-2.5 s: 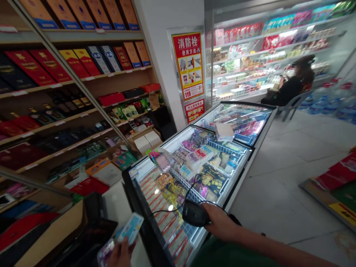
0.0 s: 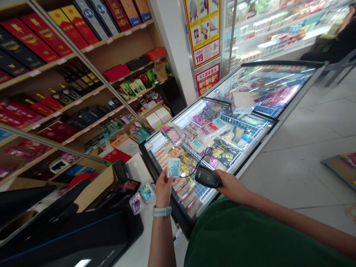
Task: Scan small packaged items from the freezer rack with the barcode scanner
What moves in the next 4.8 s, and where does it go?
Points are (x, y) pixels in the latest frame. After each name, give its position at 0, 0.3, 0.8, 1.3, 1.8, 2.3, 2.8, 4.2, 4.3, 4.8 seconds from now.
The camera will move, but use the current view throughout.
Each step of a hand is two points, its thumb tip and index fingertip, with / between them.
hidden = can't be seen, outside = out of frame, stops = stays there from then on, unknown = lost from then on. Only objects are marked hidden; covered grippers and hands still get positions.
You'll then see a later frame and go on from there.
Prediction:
black handheld barcode scanner: (207, 177) (208, 177) (208, 176) (208, 172) (204, 171) stops
small clear box with blue label: (174, 168) (177, 166) (176, 164) (174, 164) (174, 163) (174, 163) (174, 163) (174, 163) (174, 163) (177, 159)
left hand: (174, 175)/(170, 167) (175, 174)/(169, 167) (173, 172)/(169, 168) (171, 171)/(167, 167) (170, 171)/(167, 166) (170, 170)/(166, 166) (171, 170)/(167, 166) (171, 170)/(167, 166) (172, 170)/(168, 166) (177, 166)/(174, 165)
right hand: (217, 186)/(214, 181) (218, 186)/(214, 181) (219, 186)/(215, 180) (215, 178)/(212, 174) (211, 177)/(206, 171) stops

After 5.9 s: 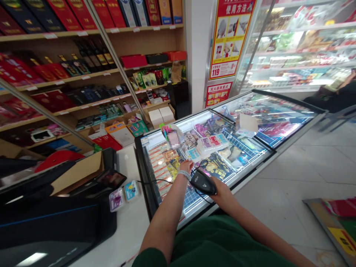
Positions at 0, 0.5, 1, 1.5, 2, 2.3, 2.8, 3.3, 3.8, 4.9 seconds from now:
black handheld barcode scanner: (203, 183) (202, 183) (199, 183) (193, 181) (207, 153) (199, 169) (199, 177) (200, 180) stops
small clear box with blue label: (131, 191) (131, 191) (131, 191) (131, 191) (131, 191) (131, 191) (131, 191) (131, 191) (130, 191) (142, 187)
right hand: (209, 191)/(206, 184) (208, 191)/(204, 183) (207, 190)/(202, 181) (204, 190)/(196, 181) (207, 163)/(208, 153) (202, 178)/(202, 169) (204, 185)/(202, 176) (205, 187)/(202, 178) (203, 189)/(201, 181) (206, 191)/(202, 182)

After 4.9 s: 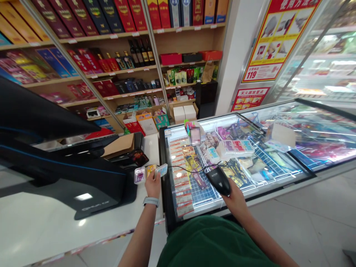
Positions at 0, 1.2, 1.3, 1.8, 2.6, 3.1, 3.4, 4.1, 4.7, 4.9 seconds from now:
black handheld barcode scanner: (219, 180) (218, 181) (218, 181) (218, 181) (216, 180) (216, 179) (215, 177) stops
small clear box with blue label: (161, 171) (169, 173) (170, 172) (173, 167) (177, 161) (181, 157) (182, 154) stops
left hand: (159, 173)/(158, 170) (169, 170)/(168, 169) (169, 170)/(169, 169) (177, 174)/(174, 168) (178, 168)/(175, 161) (179, 162)/(176, 157) (181, 159)/(177, 154) stops

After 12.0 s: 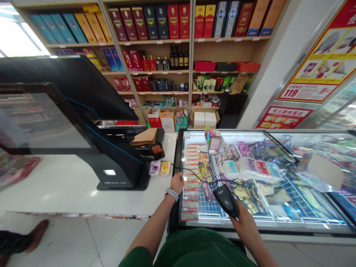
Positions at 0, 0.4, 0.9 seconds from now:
left hand: (182, 179)/(184, 173) (170, 173)/(170, 165) (161, 176)/(159, 166)

